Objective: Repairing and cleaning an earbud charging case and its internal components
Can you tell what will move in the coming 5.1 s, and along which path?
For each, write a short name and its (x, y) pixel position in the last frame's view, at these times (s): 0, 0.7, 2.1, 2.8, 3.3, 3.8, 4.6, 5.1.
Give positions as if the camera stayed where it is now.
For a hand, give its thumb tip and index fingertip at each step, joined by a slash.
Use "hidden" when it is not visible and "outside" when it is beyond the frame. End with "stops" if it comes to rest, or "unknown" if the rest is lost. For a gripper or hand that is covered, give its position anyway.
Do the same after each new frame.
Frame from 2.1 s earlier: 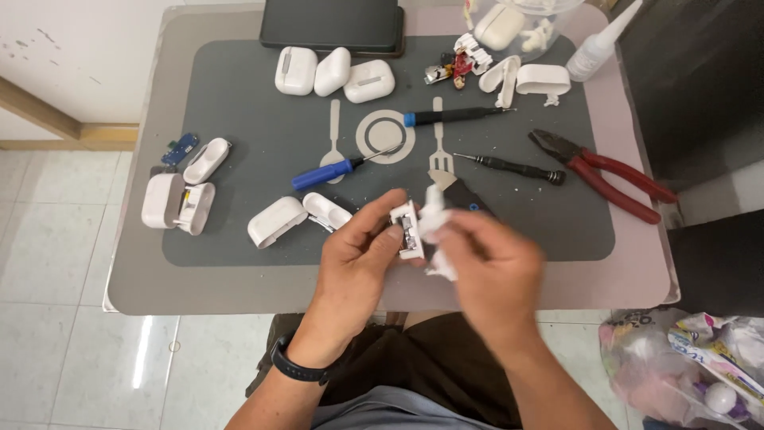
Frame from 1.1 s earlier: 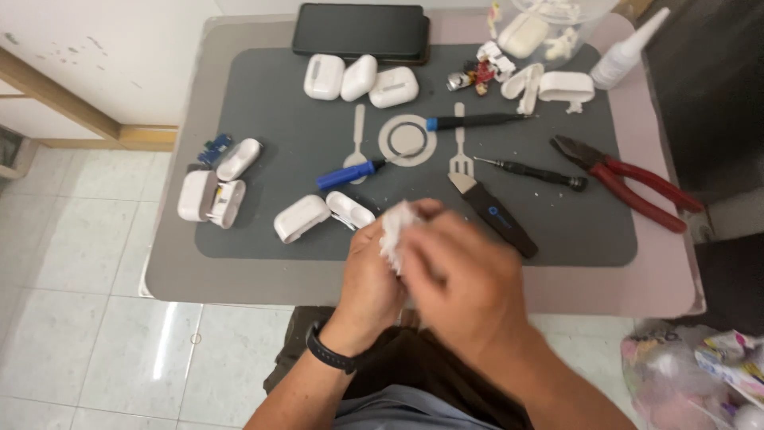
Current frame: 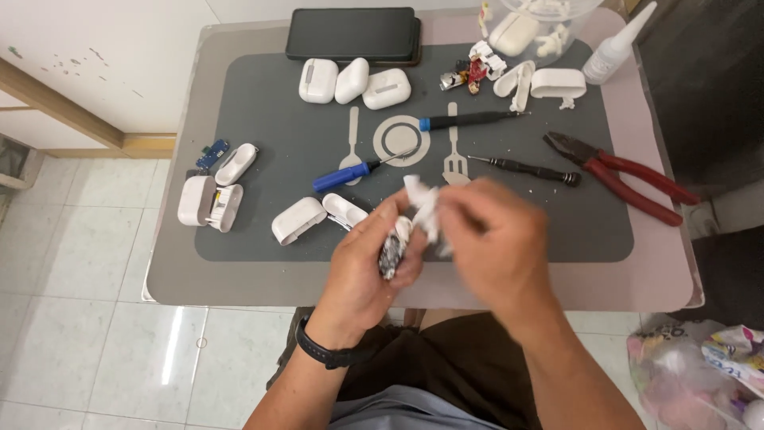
earbud case inner assembly with circuit board: (394, 248) (404, 223) (434, 231) (475, 201) (442, 232) (437, 244) (439, 242) (429, 234)
crumpled white tissue: (425, 211) (429, 229) (544, 131) stops
left hand: (393, 205)/(423, 192) (397, 194)/(413, 199) (414, 175)/(444, 193) (445, 209)/(441, 132) (423, 246)/(430, 201) (421, 254)/(425, 227) (418, 251)/(426, 231) (413, 244)/(418, 222)
right hand: (448, 202)/(438, 201) (452, 238)/(448, 244) (433, 249)/(434, 223) (500, 191)/(480, 203) (454, 257)/(450, 214) (446, 262)/(442, 230) (450, 256)/(449, 226) (489, 243)/(514, 221)

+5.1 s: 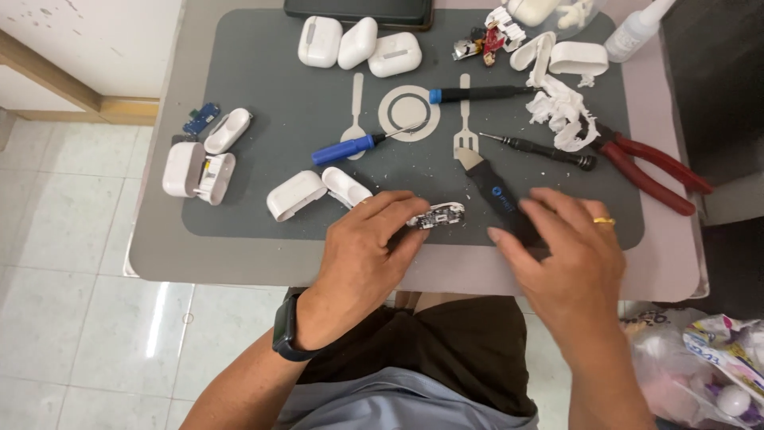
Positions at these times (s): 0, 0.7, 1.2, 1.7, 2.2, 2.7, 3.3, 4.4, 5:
earbud case inner assembly with circuit board: (437, 216) (434, 211) (426, 210) (430, 213) (435, 211) (437, 210) (438, 209) (424, 201) (424, 200)
black precision screwdriver: (542, 150) (538, 149) (569, 225) (587, 222) (535, 186) (525, 186) hidden hidden hidden
left hand: (419, 226)/(426, 204) (422, 223)/(420, 197) (418, 223)/(418, 200) (423, 224)/(421, 198) (433, 219)/(430, 196) (434, 220)/(433, 198) (436, 220)/(432, 197) (421, 208)/(421, 184) (419, 208)/(421, 184)
right hand: (497, 229)/(524, 207) (566, 175)/(559, 147) (597, 249)/(585, 225) (578, 204)/(563, 195) (500, 161)/(536, 139) (484, 173)/(516, 145) (467, 192)/(481, 177) (463, 172)/(426, 159) (460, 154)/(434, 152)

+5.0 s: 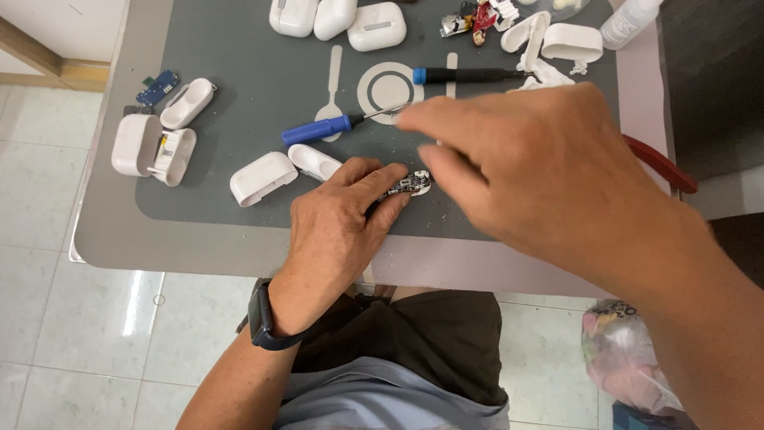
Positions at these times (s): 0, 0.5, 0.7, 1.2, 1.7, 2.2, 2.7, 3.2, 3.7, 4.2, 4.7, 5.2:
black precision screwdriver: hidden hidden hidden hidden (455, 153) (436, 171) (465, 170) (436, 173) (434, 175) hidden hidden hidden
left hand: (401, 194)/(404, 168) (401, 193)/(405, 168) (402, 194)/(404, 166) (388, 201)/(388, 156) (388, 204)/(384, 153) (394, 202)/(381, 142) (393, 200)/(377, 139) (393, 202)/(382, 144) (387, 201)/(384, 155) (390, 199)/(390, 166) stops
right hand: (448, 136)/(418, 132) (453, 150)/(394, 131) (439, 142)/(403, 122) (440, 138)/(435, 129) (456, 153)/(415, 107) (457, 160)/(418, 130) (437, 159)/(429, 130) (435, 157)/(429, 124) (433, 168)/(422, 131) (447, 149)/(408, 129) (445, 149)/(403, 122) (441, 131)/(448, 142)

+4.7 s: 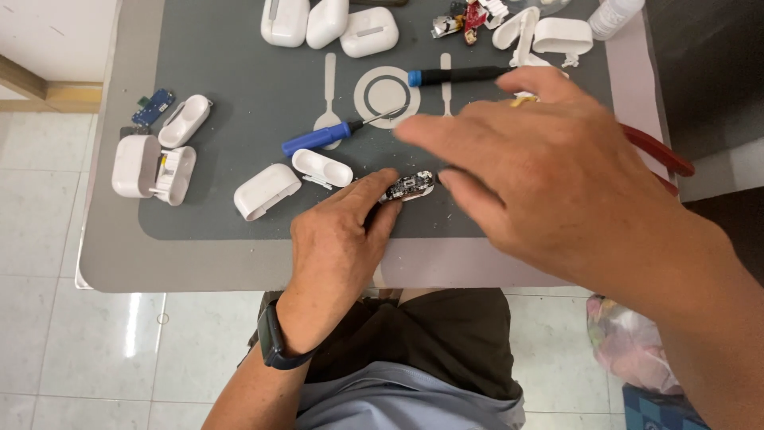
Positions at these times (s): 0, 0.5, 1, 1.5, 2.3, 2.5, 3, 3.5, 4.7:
black precision screwdriver: hidden hidden hidden hidden hidden hidden (464, 156) (452, 166) hidden
right hand: (449, 151)/(406, 127) (442, 133)/(451, 144) (419, 141)/(457, 154) (448, 163)/(388, 140) (446, 159)/(389, 131) (457, 141)/(416, 134) (430, 149)/(438, 121) (422, 181)/(410, 129) (471, 151)/(422, 119)

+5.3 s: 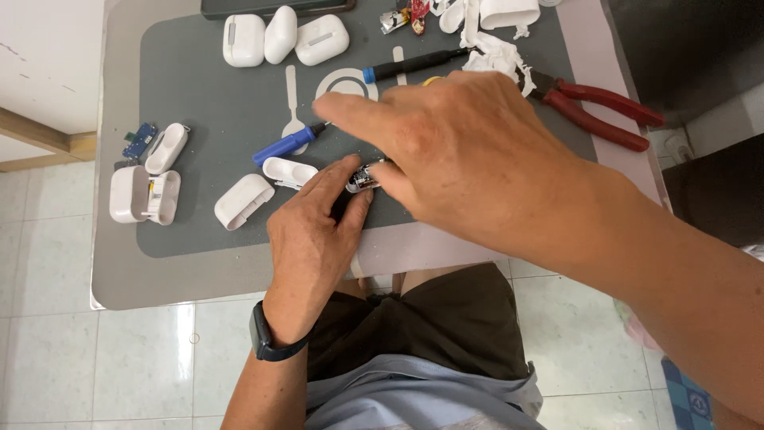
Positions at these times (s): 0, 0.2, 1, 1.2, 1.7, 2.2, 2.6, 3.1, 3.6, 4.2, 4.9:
earbud case inner assembly with circuit board: (365, 178) (369, 175) (387, 171) (383, 172) (371, 174) (371, 174) (371, 174) (371, 174) (371, 174) (388, 180) (388, 180)
black precision screwdriver: hidden hidden (434, 139) (501, 119) (565, 149) (571, 151) (566, 154) (565, 155) (564, 154) (519, 164) (409, 147)
left hand: (364, 191)/(357, 160) (359, 191)/(343, 154) (393, 174)/(393, 161) (393, 167)/(397, 164) (329, 140)/(334, 157) (365, 107)/(361, 121) (368, 96)/(379, 112) (346, 76)/(353, 93) (346, 50)/(308, 60) (374, 200)/(361, 163) (379, 197)/(353, 157)
right hand: (388, 157)/(346, 113) (419, 140)/(325, 121) (438, 134)/(366, 92) (499, 122)/(491, 42) (580, 127)/(623, 86) (589, 131)/(626, 90) (585, 128)/(623, 90) (584, 130)/(615, 92) (583, 130)/(614, 91) (522, 105)/(553, 71) (379, 119)/(394, 90)

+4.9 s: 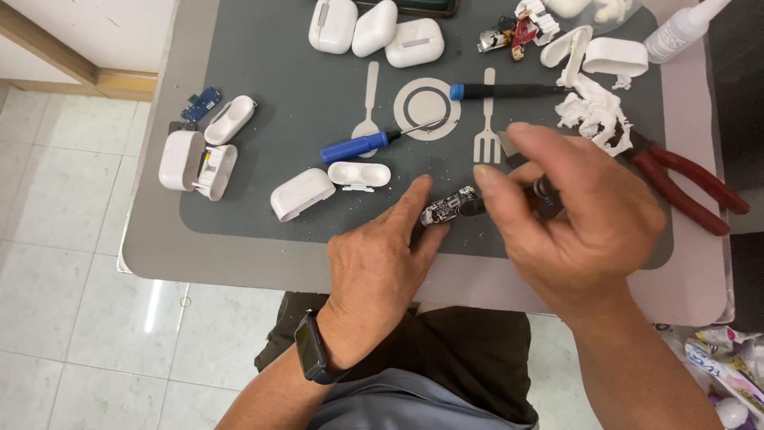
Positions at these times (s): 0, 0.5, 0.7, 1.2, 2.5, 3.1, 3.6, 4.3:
earbud case inner assembly with circuit board: (449, 207) (449, 210) (449, 208) (446, 210) (444, 210) (444, 208) (434, 213) (452, 204)
black precision screwdriver: (516, 197) (511, 203) (515, 203) (508, 208) (505, 211) (503, 214) hidden hidden
left hand: (440, 225)/(424, 178) (441, 225)/(431, 199) (441, 225)/(431, 197) (440, 226)/(432, 198) (438, 222)/(430, 198) (434, 222)/(429, 198) (436, 222)/(431, 198) (429, 219)/(416, 215)
right hand: (486, 158)/(519, 135) (472, 169)/(501, 150) (475, 170)/(508, 152) (473, 170)/(496, 160) (466, 173)/(491, 165) (481, 177)/(465, 183) (457, 174)/(456, 193) (450, 194)/(413, 168)

